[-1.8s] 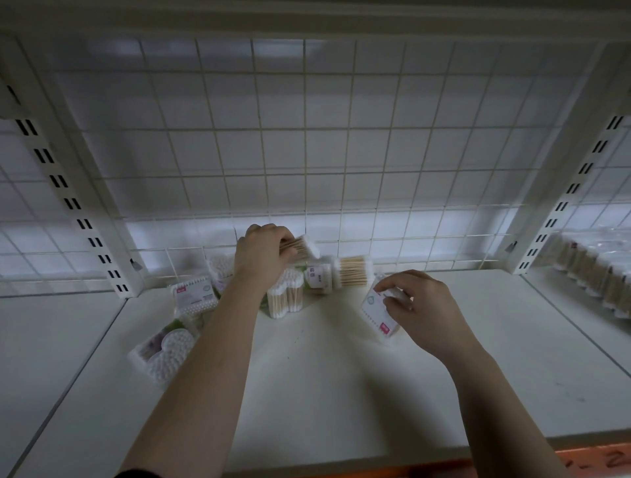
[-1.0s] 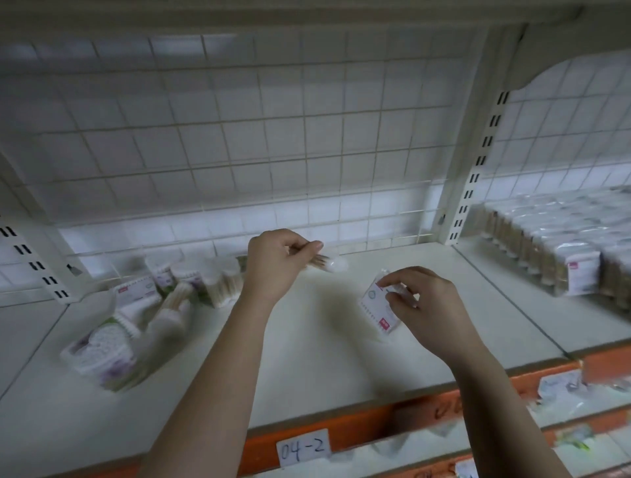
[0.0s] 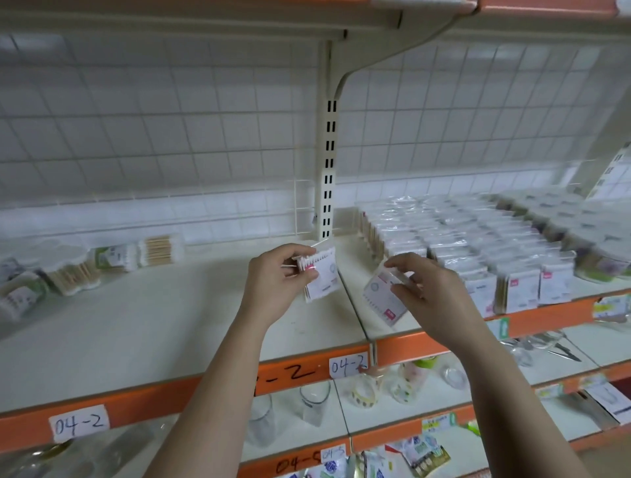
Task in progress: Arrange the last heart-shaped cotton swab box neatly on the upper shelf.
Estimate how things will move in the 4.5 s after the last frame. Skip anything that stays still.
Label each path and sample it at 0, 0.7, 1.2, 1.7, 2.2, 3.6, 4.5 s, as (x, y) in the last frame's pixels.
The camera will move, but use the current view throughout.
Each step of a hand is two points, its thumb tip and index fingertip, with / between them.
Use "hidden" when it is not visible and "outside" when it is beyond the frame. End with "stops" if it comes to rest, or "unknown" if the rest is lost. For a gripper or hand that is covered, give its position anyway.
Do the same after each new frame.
flat bag of cotton swabs: (387, 294) (412, 270) (424, 276) (424, 277) (426, 256) hidden hidden
flat bag of cotton swabs: (319, 273) (344, 269) (374, 280) (384, 286) (419, 289) stops
left hand: (313, 274)/(314, 253) (343, 259)/(343, 240) (370, 272)/(371, 254) (379, 279)/(382, 261) (418, 278)/(421, 265) (347, 256)/(334, 251) (92, 280)/(100, 272)
right hand: (399, 286)/(386, 267) (416, 266)/(404, 249) (421, 271)/(406, 258) (421, 263)/(408, 256) (459, 249)/(449, 246) (398, 251)/(388, 243) (166, 260)/(159, 250)

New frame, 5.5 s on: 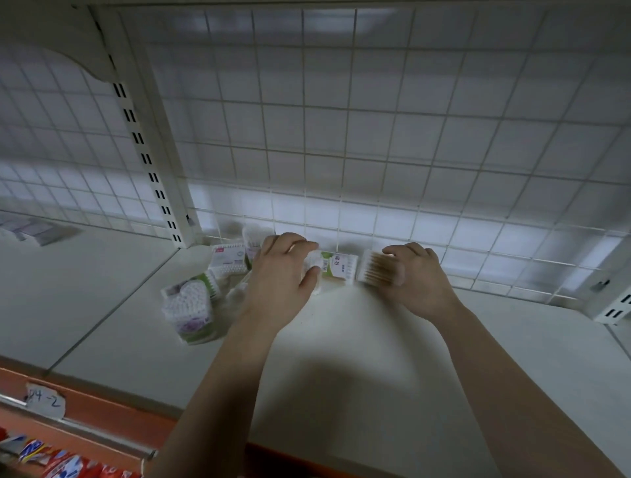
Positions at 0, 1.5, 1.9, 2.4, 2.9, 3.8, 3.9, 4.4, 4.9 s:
heart-shaped cotton swab box: (380, 269) (405, 317) (410, 322) (573, 355) hidden outside outside outside outside
heart-shaped cotton swab box: (313, 271) (314, 291) (327, 302) (448, 330) outside outside outside outside outside
left hand: (314, 265)/(311, 244) (328, 296)/(323, 257) (343, 306)/(333, 273) (505, 350)/(471, 312) outside outside outside outside outside
right hand: (384, 290)/(384, 253) (387, 314)/(396, 275) (403, 323)/(407, 293) (569, 358)/(579, 310) unknown

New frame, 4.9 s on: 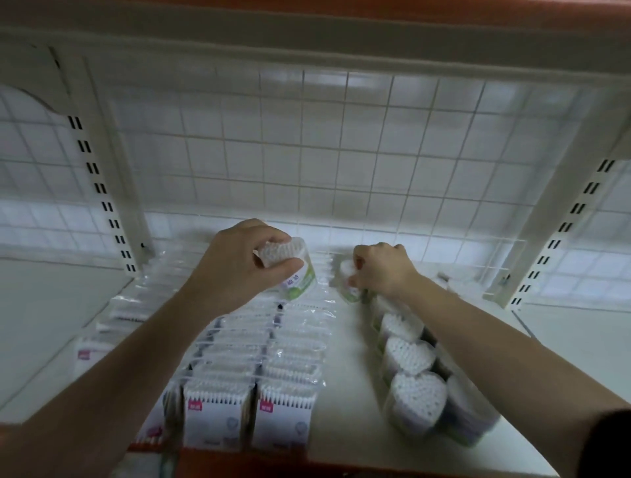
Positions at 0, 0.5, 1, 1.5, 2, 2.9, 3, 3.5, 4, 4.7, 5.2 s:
heart-shaped cotton swab box: (348, 279) (346, 276) (353, 273) (360, 270) (368, 266) (368, 266) (368, 266) (368, 266) hidden hidden hidden
heart-shaped cotton swab box: (289, 266) (303, 267) (349, 266) (362, 279) (351, 299) (357, 292) (360, 292) (360, 292) hidden hidden hidden
left hand: (298, 262)/(289, 243) (315, 265)/(304, 245) (361, 264)/(348, 246) (373, 271)/(357, 260) (370, 303)/(352, 280) (360, 304)/(355, 274) (362, 305)/(357, 275) (359, 272)/(353, 260) (215, 268)/(215, 258) outside outside
right hand: (350, 280)/(360, 268) (353, 278)/(356, 263) (387, 284)/(382, 271) (410, 310)/(408, 305) (411, 310)/(408, 302) (412, 310)/(409, 302) (412, 311)/(409, 302) (412, 301)/(404, 292) (252, 280)/(248, 267) outside outside

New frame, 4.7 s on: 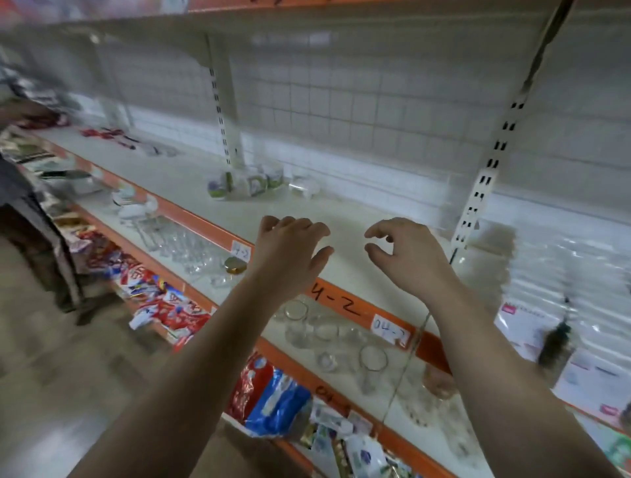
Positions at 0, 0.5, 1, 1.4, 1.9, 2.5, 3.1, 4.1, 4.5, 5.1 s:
heart-shaped cotton swab box: (218, 186) (218, 186) (218, 186) (218, 186) (220, 185) (217, 185) (215, 182) (231, 177) (276, 193) (438, 283)
heart-shaped cotton swab box: (252, 184) (252, 184) (252, 184) (252, 184) (248, 184) (247, 181) (252, 185) (264, 182) (315, 203) (518, 333)
left hand: (328, 243)/(323, 227) (263, 212)/(264, 200) (230, 185)/(231, 176) (215, 179)/(219, 169) (211, 177)/(222, 171) (207, 176)/(220, 170) (210, 174)/(217, 169) (221, 173)/(232, 163) (264, 191)/(282, 174) (437, 287)/(459, 252)
right hand: (362, 243)/(359, 232) (286, 217)/(286, 210) (268, 189)/(267, 184) (254, 182)/(253, 176) (240, 186)/(244, 174) (245, 180)/(242, 172) (254, 173)/(252, 169) (252, 182)/(267, 165) (304, 203)/(326, 182) (504, 339)/(545, 304)

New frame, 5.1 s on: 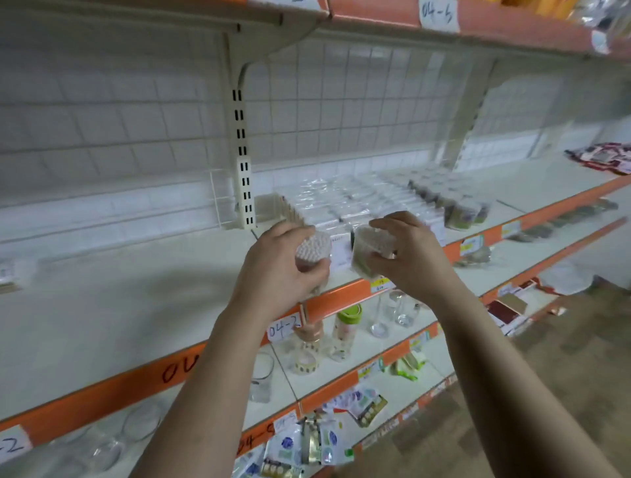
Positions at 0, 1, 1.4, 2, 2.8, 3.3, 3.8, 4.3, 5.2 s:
heart-shaped cotton swab box: (313, 256) (403, 171) (400, 167) (422, 171) (444, 180) (436, 199) (436, 201) (430, 198) hidden
heart-shaped cotton swab box: (372, 250) (434, 167) (419, 182) (415, 192) (419, 187) (422, 183) (422, 183) (422, 183) hidden
left hand: (327, 258)/(314, 224) (413, 170)/(403, 152) (414, 165)/(396, 151) (436, 169)/(413, 156) (455, 180)/(437, 164) (447, 202)/(432, 185) (442, 200)/(429, 187) (435, 197)/(421, 185) (356, 227)/(341, 221)
right hand: (371, 259)/(370, 226) (436, 171)/(434, 151) (422, 186)/(414, 169) (416, 186)/(408, 183) (442, 176)/(434, 172) (452, 181)/(444, 176) (455, 186)/(448, 181) (457, 188)/(449, 183) (370, 212)/(358, 206)

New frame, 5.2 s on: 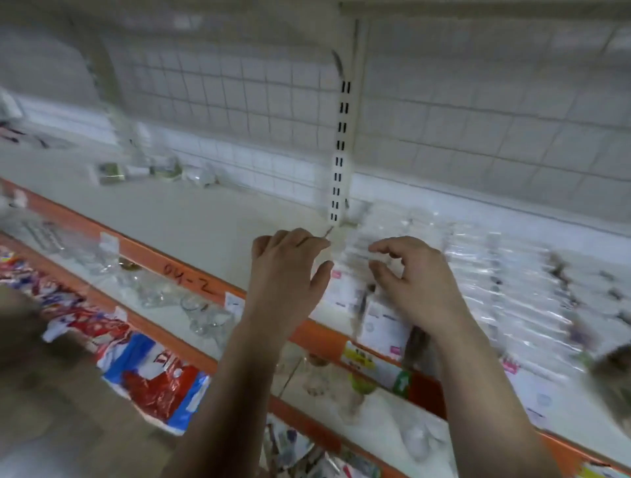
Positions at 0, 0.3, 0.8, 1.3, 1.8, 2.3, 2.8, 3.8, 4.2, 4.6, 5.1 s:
heart-shaped cotton swab box: (108, 173) (108, 173) (108, 173) (108, 173) (108, 173) (108, 176) (120, 183) (117, 173) (125, 179) (131, 176) (145, 180)
heart-shaped cotton swab box: (170, 169) (170, 169) (170, 169) (170, 169) (168, 168) (174, 174) (169, 181) (168, 181) (166, 180) (163, 180) (166, 190)
left hand: (327, 264)/(325, 248) (181, 242)/(184, 224) (80, 229)/(87, 211) (89, 180)/(94, 167) (94, 177)/(97, 166) (74, 158)/(85, 158) (86, 170)/(92, 162) (90, 166)/(95, 151) (94, 167)/(106, 159) (104, 167)/(112, 156) (113, 169)/(124, 153)
right hand: (374, 262)/(368, 248) (223, 239)/(219, 226) (123, 215)/(122, 207) (127, 175)/(130, 170) (142, 160)/(153, 148) (146, 164)/(155, 154) (138, 170)/(149, 160) (134, 167)/(146, 160) (133, 165)/(146, 159) (130, 163)/(144, 159) (131, 173)/(145, 167)

